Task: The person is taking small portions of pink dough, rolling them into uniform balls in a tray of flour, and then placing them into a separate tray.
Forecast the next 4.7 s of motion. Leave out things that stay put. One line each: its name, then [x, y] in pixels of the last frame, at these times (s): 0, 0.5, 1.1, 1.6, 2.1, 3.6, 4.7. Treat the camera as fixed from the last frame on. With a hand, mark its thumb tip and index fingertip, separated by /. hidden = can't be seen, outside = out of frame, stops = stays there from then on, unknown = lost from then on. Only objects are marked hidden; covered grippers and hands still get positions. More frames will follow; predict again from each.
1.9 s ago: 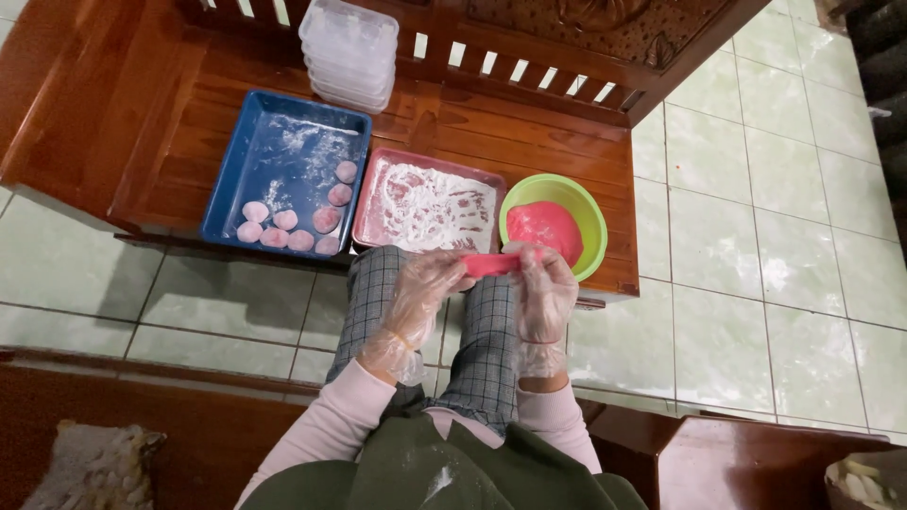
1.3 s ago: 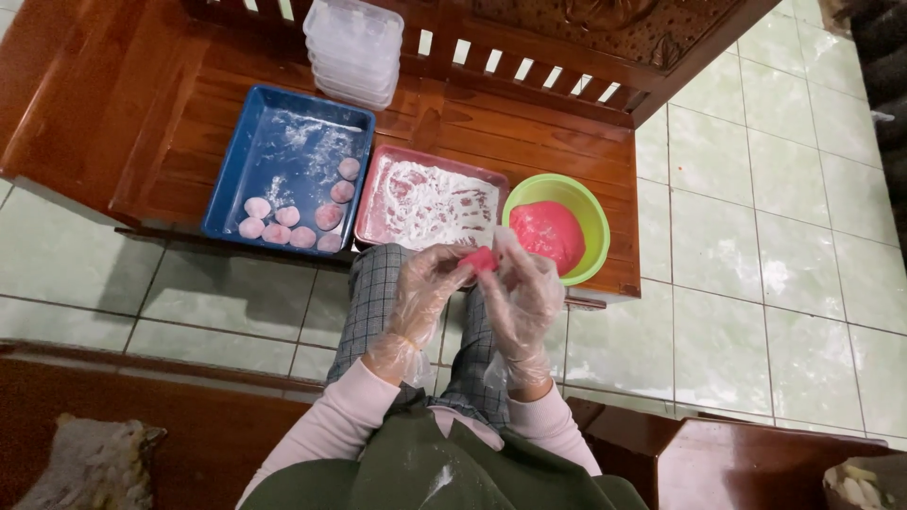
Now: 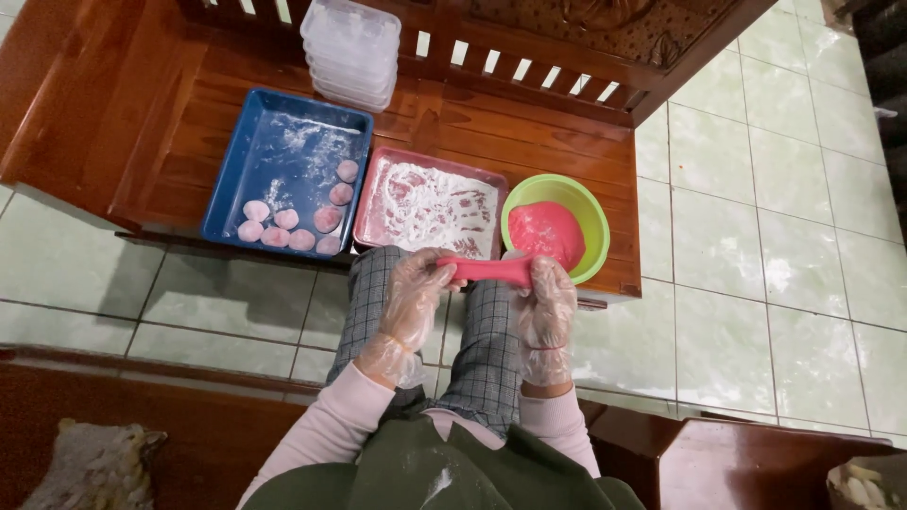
left hand: [456, 267]/[457, 257] [483, 270]/[482, 247] [476, 264]/[475, 251] [490, 285]/[481, 264] [473, 270]/[472, 267] [488, 275]/[485, 258] [468, 247]/[474, 245]
right hand: [539, 256]/[536, 270] [492, 261]/[503, 246] [472, 274]/[490, 247] [467, 280]/[478, 258] [499, 272]/[506, 272] [475, 275]/[484, 241] [543, 236]/[536, 241]

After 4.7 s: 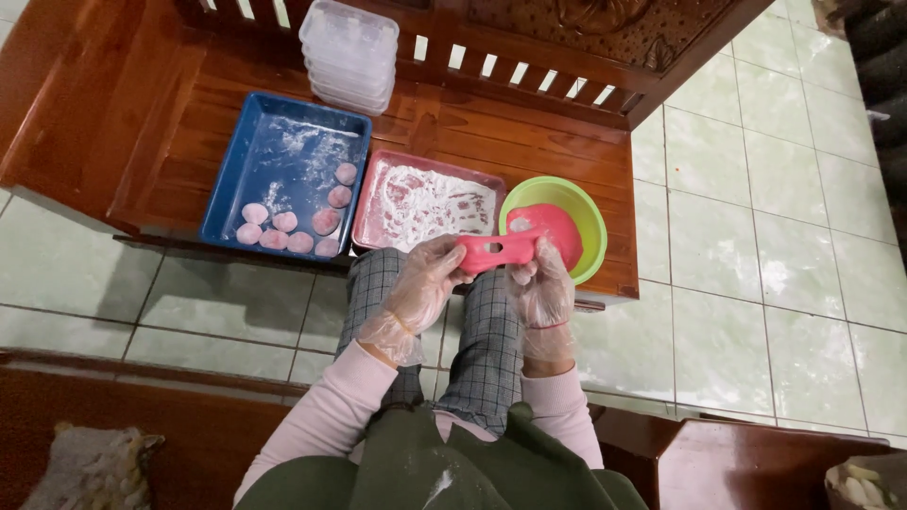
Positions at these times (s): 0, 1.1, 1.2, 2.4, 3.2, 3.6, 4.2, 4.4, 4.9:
small piece of pink dough: [495, 254] [500, 249] [488, 253] [482, 232] [484, 259] [489, 260] [494, 255] [495, 253] [465, 242]
left hand: [467, 247]/[473, 245] [491, 262]/[482, 217] [498, 268]/[489, 229] [486, 249]/[485, 226] [504, 268]/[498, 251] [487, 262]/[486, 257] [462, 254]/[467, 249] [472, 254]/[478, 248] [487, 253]/[478, 239]
right hand: [541, 236]/[535, 240] [488, 252]/[507, 233] [474, 261]/[504, 227] [500, 248]/[480, 230] [475, 266]/[494, 227] [498, 254]/[500, 264] [538, 245]/[528, 247] [528, 243]/[525, 249] [457, 270]/[471, 233]

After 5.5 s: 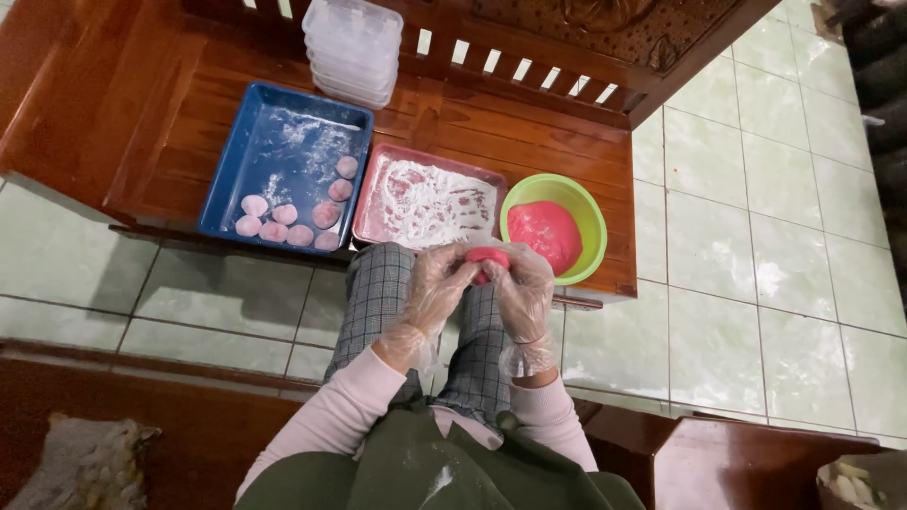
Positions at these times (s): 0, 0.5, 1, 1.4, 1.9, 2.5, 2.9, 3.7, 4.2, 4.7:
left hand: [490, 262]/[491, 258] [478, 261]/[481, 258] [478, 249]/[478, 242] [474, 244]/[473, 231] [489, 262]/[485, 239] [456, 245]/[460, 239] [477, 251]/[471, 234] [494, 258]/[492, 234] [489, 260]/[484, 247] [466, 248]/[466, 247]
right hand: [479, 256]/[481, 255] [522, 240]/[523, 253] [469, 265]/[485, 241] [491, 263]/[512, 219] [466, 264]/[479, 239] [537, 250]/[537, 245] [509, 247]/[526, 222] [478, 253]/[486, 231] [494, 244]/[493, 251] [536, 245]/[535, 254]

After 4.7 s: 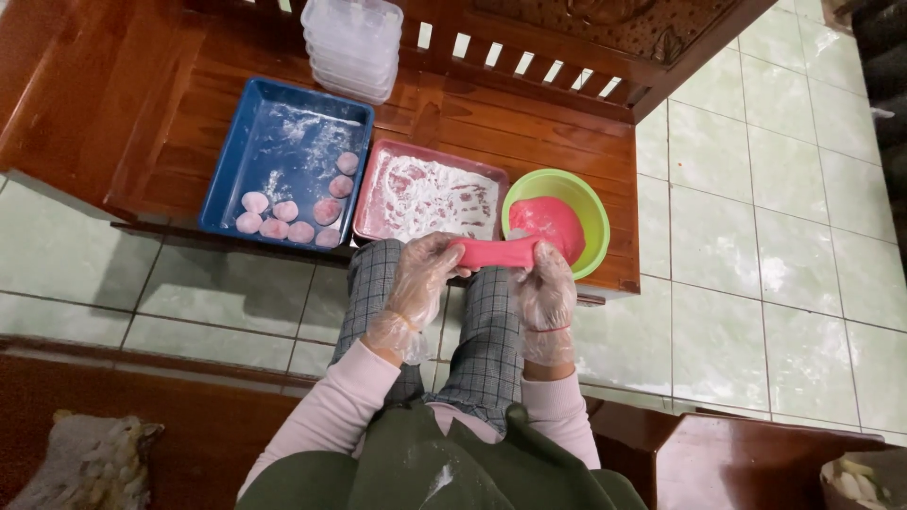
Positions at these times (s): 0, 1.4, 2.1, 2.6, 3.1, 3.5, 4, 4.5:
small piece of pink dough: [496, 254] [482, 255] [496, 258] [499, 256] [476, 233] [487, 253] [482, 259] [493, 258]
left hand: [467, 244]/[467, 243] [488, 255]/[488, 249] [477, 257]/[478, 250] [471, 261]/[473, 251] [483, 251]/[479, 234] [482, 248]/[492, 246] [487, 254]/[483, 261] [472, 243]/[480, 250]
right hand: [539, 241]/[537, 250] [474, 264]/[485, 224] [529, 244]/[527, 246] [541, 241]/[537, 242] [492, 253]/[497, 224] [473, 268]/[504, 218] [478, 264]/[480, 254] [520, 254]/[522, 251]

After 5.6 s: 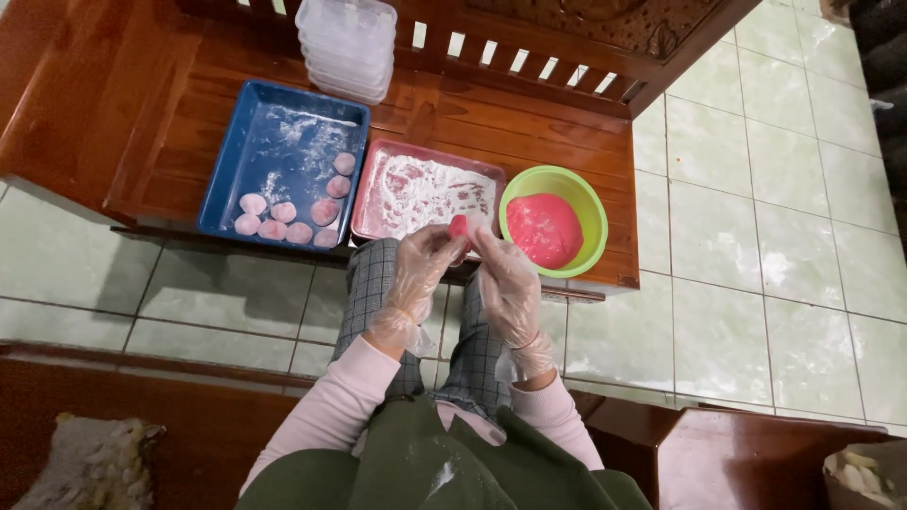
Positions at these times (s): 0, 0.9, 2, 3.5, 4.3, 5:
small piece of pink dough: [459, 227] [487, 267] [496, 253] [486, 247] [491, 240] [474, 232]
left hand: [468, 238]/[462, 232] [486, 254]/[492, 271] [468, 244]/[473, 256] [489, 244]/[488, 255] [452, 235]/[462, 240] [481, 242]/[478, 236]
right hand: [485, 262]/[477, 226] [473, 280]/[478, 239] [535, 241]/[535, 243] [494, 238]/[493, 234] [538, 228]/[539, 241] [472, 243]/[488, 223]

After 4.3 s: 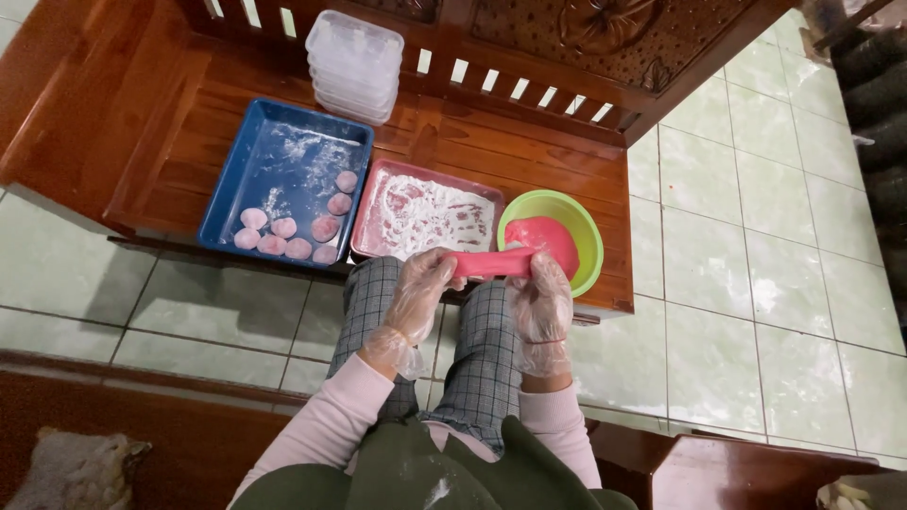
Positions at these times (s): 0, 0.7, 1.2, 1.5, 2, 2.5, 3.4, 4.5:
small piece of pink dough: [493, 264] [476, 256] [497, 261] [483, 267] [484, 270] [491, 261] [474, 272] [491, 272]
left hand: [455, 258]/[464, 263] [483, 266]/[480, 260] [485, 272]/[478, 242] [484, 275]/[480, 256] [461, 263]/[458, 256] [452, 257]/[453, 253] [475, 263]/[476, 256] [453, 260]/[459, 259]
right hand: [538, 254]/[539, 266] [474, 267]/[492, 248] [496, 267]/[506, 255] [480, 271]/[491, 251] [508, 265]/[522, 275] [537, 258]/[542, 266] [464, 283]/[486, 238] [533, 268]/[535, 273]

